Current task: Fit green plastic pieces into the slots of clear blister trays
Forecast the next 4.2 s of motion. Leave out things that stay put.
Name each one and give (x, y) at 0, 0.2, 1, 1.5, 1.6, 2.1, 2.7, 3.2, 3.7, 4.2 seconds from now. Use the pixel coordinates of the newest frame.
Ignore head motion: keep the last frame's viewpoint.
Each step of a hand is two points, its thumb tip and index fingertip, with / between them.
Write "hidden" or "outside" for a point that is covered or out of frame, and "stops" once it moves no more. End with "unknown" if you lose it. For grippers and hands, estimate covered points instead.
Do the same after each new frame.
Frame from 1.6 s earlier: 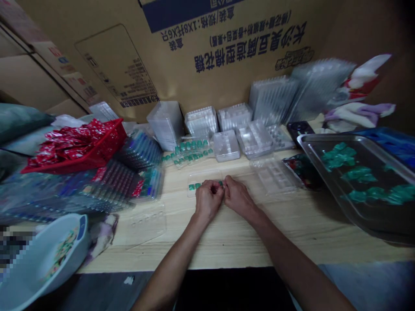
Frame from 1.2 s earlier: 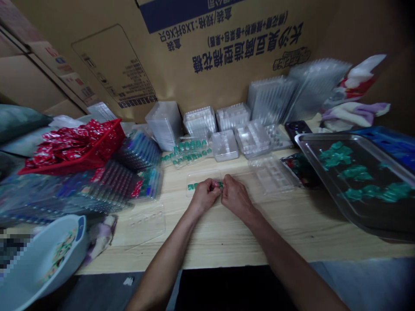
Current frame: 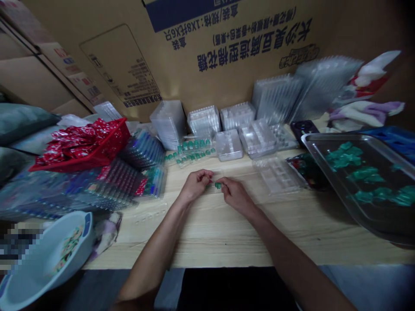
bunch of green plastic pieces: (219, 185) (220, 184) hidden hidden hidden hidden (231, 184) (230, 188) (226, 181) (226, 183)
left hand: (214, 176)/(213, 175) (222, 178)/(221, 180) (206, 174)/(206, 172) (208, 176)/(206, 172) (210, 179)/(207, 174) (214, 183)/(217, 184) (212, 184)/(215, 178) (224, 178)/(221, 177) (222, 180)/(220, 176) (219, 182)/(216, 172)
right hand: (224, 186)/(215, 184) (224, 184)/(217, 182) (223, 188)/(216, 185) (222, 188)/(216, 187) (222, 188)/(216, 187) (222, 189)/(216, 188) (234, 171)/(225, 174) (225, 180)/(221, 176) (223, 182)/(216, 179) (221, 183)/(220, 179)

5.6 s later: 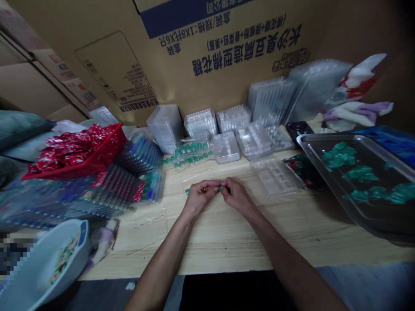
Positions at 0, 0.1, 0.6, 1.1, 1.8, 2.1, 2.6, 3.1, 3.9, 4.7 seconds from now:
clear blister tray: (147, 227) (147, 227) (147, 227) (147, 227) (147, 227) (147, 227) (147, 227) (148, 237) (218, 207) (223, 209)
bunch of green plastic pieces: (222, 187) (222, 187) hidden hidden hidden hidden hidden hidden (237, 178) (229, 184)
green plastic piece: hidden hidden hidden hidden hidden (207, 185) (203, 181) (206, 177) stops
left hand: (220, 188)/(220, 184) (219, 189)/(218, 185) (208, 179)/(212, 177) (214, 181)/(217, 179) (213, 192)/(219, 184) (211, 199)/(206, 180) (199, 194)/(199, 190) (173, 228)/(172, 220) (235, 203)/(236, 194) (223, 189)/(226, 186)
right hand: (223, 187)/(221, 188) (222, 187)/(221, 188) (222, 193)/(214, 190) (224, 195)/(216, 192) (224, 193)/(216, 193) (226, 190)/(220, 188) (227, 195)/(224, 190) (227, 193)/(226, 186) (236, 180)/(233, 170) (226, 187)/(221, 178)

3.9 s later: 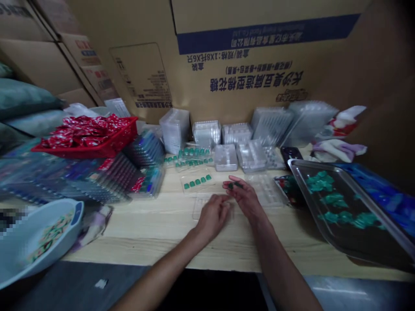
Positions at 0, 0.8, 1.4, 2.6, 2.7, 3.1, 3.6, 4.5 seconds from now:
bunch of green plastic pieces: (233, 185) (226, 189) (225, 190) hidden hidden hidden hidden hidden
left hand: (229, 206)/(230, 199) (219, 193)/(222, 191) (220, 193)/(216, 190) (200, 198)/(204, 195) (199, 201)/(205, 197) (202, 205)/(202, 202) (199, 198)/(199, 195) (198, 201)/(196, 198)
right hand: (233, 186)/(231, 178) (223, 191)/(219, 183) (222, 193)/(221, 196) (222, 198)/(215, 196) (222, 198)/(215, 197) (223, 199)/(215, 197) (219, 197)/(214, 194) (215, 201)/(207, 201)

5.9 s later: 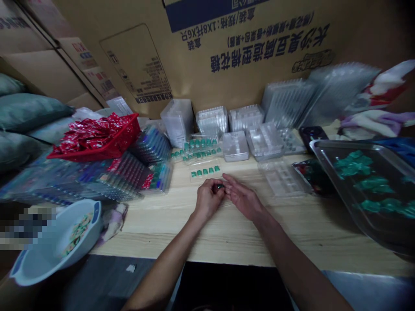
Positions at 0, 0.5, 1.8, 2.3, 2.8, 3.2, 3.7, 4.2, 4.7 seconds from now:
right hand: (230, 182)/(222, 175) (222, 188)/(225, 191) unknown

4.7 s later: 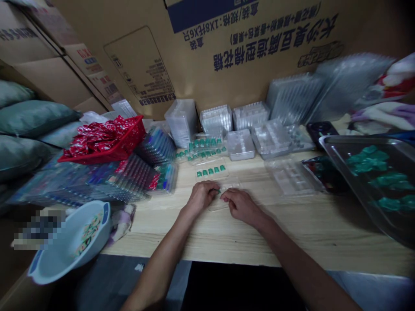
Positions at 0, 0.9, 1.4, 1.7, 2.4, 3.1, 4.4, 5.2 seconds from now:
clear blister tray: (224, 195) (220, 188) (220, 193) stops
bunch of green plastic pieces: hidden (404, 170) outside (258, 161) (247, 173) (239, 171) hidden (234, 178)
left hand: (217, 191)/(223, 190) (209, 190)/(212, 185) (211, 184)/(212, 179) (241, 167)/(239, 159) (226, 165)/(225, 161) (220, 170)/(216, 165) (207, 178)/(206, 174) (222, 187)/(222, 176)
right hand: (233, 203)/(222, 202) (396, 174)/(379, 157) (408, 149)/(403, 149) (261, 160)/(259, 158) (239, 163)/(239, 167) (234, 172)/(227, 165) (312, 157)/(319, 144) (242, 168)/(233, 166)

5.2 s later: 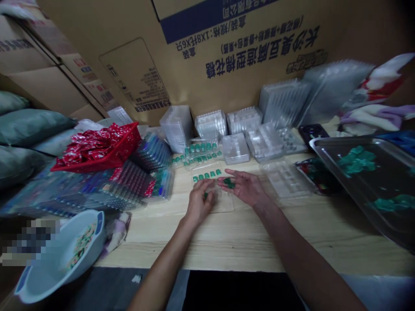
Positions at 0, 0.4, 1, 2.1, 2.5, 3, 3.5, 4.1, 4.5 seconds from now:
bunch of green plastic pieces: (228, 182) (229, 187) hidden (235, 177) (228, 177) (241, 175) (241, 179) hidden hidden
green plastic piece: hidden hidden (217, 174) (222, 172) (225, 177) (233, 169) (231, 172) (218, 178) hidden
left hand: (216, 192)/(216, 181) (228, 184)/(233, 186) (211, 173)/(214, 172) (225, 176)/(220, 169) (226, 179)/(222, 174) (212, 182)/(209, 178) (222, 195)/(226, 195) (224, 180)/(222, 178) (229, 192)/(234, 191)
right hand: (236, 173)/(227, 171) (232, 175)/(224, 172) (283, 165)/(276, 152) (227, 176)/(227, 176) (226, 177)/(230, 182) (238, 169)/(240, 173) (234, 174)/(236, 177) (232, 175)/(230, 174) (233, 175)/(232, 175)

